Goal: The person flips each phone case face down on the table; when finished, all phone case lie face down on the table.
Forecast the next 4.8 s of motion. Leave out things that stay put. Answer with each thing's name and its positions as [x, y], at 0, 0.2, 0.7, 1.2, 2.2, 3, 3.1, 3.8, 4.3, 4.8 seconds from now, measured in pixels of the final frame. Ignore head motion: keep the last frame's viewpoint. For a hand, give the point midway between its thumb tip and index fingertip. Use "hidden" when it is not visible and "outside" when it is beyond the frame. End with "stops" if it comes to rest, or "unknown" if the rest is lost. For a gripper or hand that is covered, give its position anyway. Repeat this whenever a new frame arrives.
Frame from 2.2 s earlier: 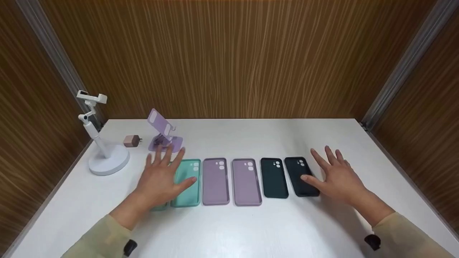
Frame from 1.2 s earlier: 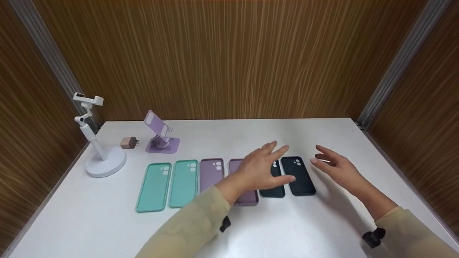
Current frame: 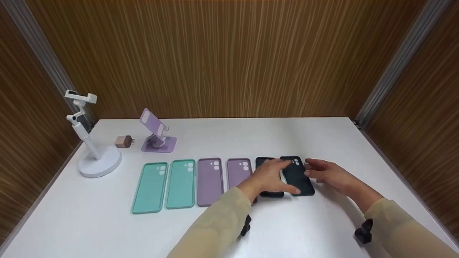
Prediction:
left hand: [298, 173] [298, 175] [297, 176] [297, 176] [308, 172] [305, 170] [304, 168] [305, 167] [303, 166] [300, 167]

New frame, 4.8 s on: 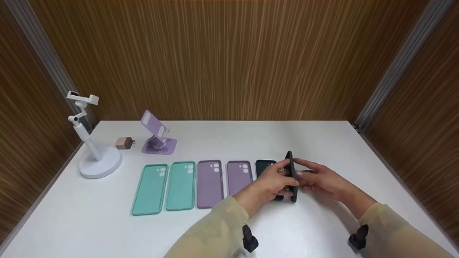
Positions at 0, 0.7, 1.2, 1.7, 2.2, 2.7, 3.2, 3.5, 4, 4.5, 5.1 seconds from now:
left hand: [299, 170] [297, 167] [292, 170] [294, 173] [294, 175] [294, 176] [291, 168] [276, 166] [267, 174] [267, 179] [267, 181]
right hand: [300, 165] [300, 166] [307, 165] [309, 165] [309, 169] [308, 170] [310, 169] [304, 164] [287, 169] [283, 171] [282, 172]

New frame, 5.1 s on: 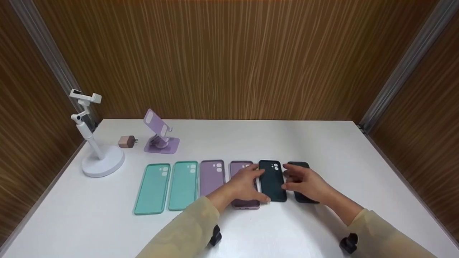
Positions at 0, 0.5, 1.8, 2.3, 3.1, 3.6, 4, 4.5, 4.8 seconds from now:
left hand: [271, 182] [270, 182] [279, 175] [284, 173] [284, 173] [280, 172] [275, 171] stops
right hand: [286, 173] [284, 170] [289, 167] [288, 165] [281, 164] [278, 165] [278, 165] [280, 163] [285, 164]

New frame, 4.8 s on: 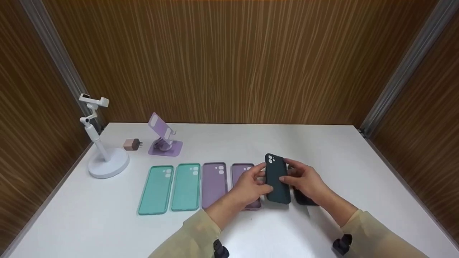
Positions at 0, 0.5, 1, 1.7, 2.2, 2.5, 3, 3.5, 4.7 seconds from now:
left hand: [274, 173] [272, 177] [271, 179] [270, 180] [270, 180] [271, 177] [250, 175] [243, 183] [246, 192]
right hand: [286, 166] [288, 168] [288, 170] [286, 175] [286, 176] [287, 174] [280, 173] [264, 178] [259, 186]

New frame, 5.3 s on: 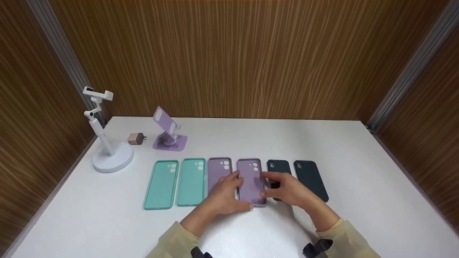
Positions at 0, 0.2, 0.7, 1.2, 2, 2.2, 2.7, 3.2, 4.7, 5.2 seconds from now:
left hand: [251, 190] [251, 190] [253, 189] [258, 185] [260, 177] [261, 177] [260, 175] [256, 173] [246, 165] [247, 172]
right hand: [264, 180] [264, 178] [265, 172] [267, 172] [262, 170] [261, 171] [260, 172] [258, 175] [264, 171] [265, 171]

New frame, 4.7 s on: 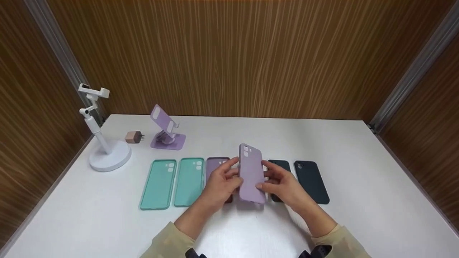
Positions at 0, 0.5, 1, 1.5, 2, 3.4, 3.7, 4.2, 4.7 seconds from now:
left hand: [245, 166] [246, 173] [244, 174] [245, 177] [245, 178] [215, 174] [215, 178] [215, 183] [216, 185]
right hand: [263, 172] [264, 172] [264, 175] [265, 177] [265, 180] [238, 174] [232, 176] [230, 179] [230, 180]

